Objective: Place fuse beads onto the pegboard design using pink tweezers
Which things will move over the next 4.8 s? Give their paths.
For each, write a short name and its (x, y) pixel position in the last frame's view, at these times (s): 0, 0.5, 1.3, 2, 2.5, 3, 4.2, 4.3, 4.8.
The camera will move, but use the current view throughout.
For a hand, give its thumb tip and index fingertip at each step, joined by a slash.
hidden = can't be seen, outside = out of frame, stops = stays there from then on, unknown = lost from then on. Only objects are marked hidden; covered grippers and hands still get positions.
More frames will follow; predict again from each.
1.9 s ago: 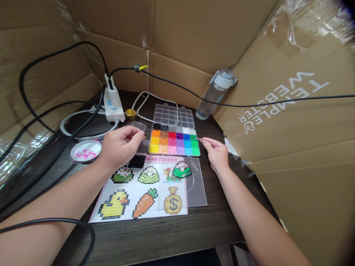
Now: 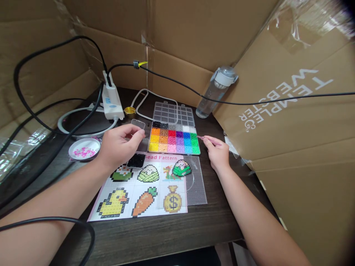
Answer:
pink tweezers: (210, 140) (210, 139) (211, 139) (212, 140) (212, 140) (212, 140) (214, 141) (213, 146) (204, 155)
right hand: (200, 136)/(201, 136) (200, 136)/(201, 137) (202, 136)/(203, 136) (204, 136)/(205, 140) (203, 138)/(204, 140) (203, 137)/(204, 140) (206, 140)/(206, 142) (205, 145)/(204, 147) (196, 156)/(197, 158)

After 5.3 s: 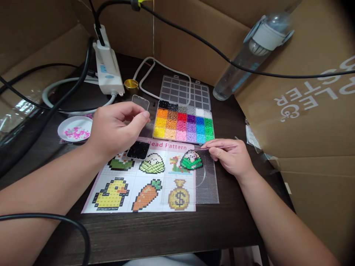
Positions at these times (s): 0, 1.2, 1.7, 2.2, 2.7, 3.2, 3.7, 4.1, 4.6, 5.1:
pink tweezers: (216, 148) (217, 159) (217, 160) (216, 160) (216, 160) (226, 147) (235, 137) (235, 135) (239, 140) (250, 146)
left hand: (147, 114)/(147, 122) (147, 115)/(146, 123) (147, 115)/(147, 122) (147, 115)/(147, 123) (148, 115)/(148, 123) (149, 115)/(147, 123) (147, 116)/(147, 124) (147, 118)/(147, 125) (147, 119)/(147, 128) (146, 120)/(146, 129)
right hand: (202, 148)/(201, 148) (205, 165)/(205, 164) (204, 166)/(204, 165) (204, 167)/(204, 165) (205, 166)/(205, 165) (228, 147)/(227, 141) (240, 133)/(236, 137) (239, 132)/(237, 134) (238, 140)/(247, 143) (253, 143)/(255, 140)

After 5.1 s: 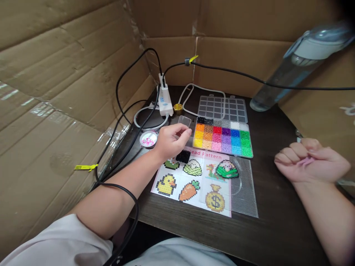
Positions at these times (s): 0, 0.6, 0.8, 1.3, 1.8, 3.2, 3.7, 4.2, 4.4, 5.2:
pink tweezers: (306, 161) (317, 158) (322, 157) (324, 158) (326, 158) hidden (318, 155) (292, 145) (287, 142) (277, 143)
left hand: (190, 131)/(189, 137) (189, 129)/(188, 135) (190, 128)/(189, 135) (190, 128)/(189, 135) (193, 128)/(190, 136) (188, 134)/(189, 134) (187, 131)/(188, 133) (185, 128)/(185, 131) (181, 128)/(175, 133) (184, 121)/(162, 131)
right hand: (309, 158)/(315, 154) (306, 142)/(319, 158) (295, 146)/(320, 159) (300, 150)/(322, 156) (298, 143)/(328, 157) unknown

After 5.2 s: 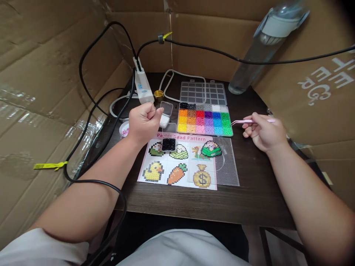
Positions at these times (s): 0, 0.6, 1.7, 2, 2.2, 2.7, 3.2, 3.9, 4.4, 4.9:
right hand: (247, 107)/(246, 119) (251, 104)/(247, 115) (237, 120)/(236, 122) (236, 120)/(235, 123) (236, 120)/(235, 123) (236, 120)/(236, 123) (237, 118)/(236, 122) (236, 119)/(235, 123) (235, 120)/(235, 123) (240, 117)/(239, 122)

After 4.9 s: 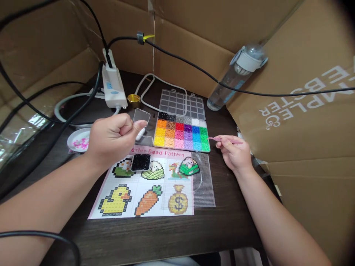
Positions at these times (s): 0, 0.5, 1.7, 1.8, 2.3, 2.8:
pink tweezers: (224, 140) (215, 152) (211, 163) (210, 163) (211, 163) (214, 162)
left hand: (142, 125)/(110, 137) (136, 131)/(105, 134) (144, 127)/(112, 141) (145, 128)/(113, 141) (145, 126)/(111, 140) (142, 124)/(109, 141)
right hand: (218, 136)/(216, 140) (213, 152)/(207, 152) (201, 167)/(202, 168) (201, 167)/(202, 168) (200, 168)/(201, 168) (203, 166)/(202, 166)

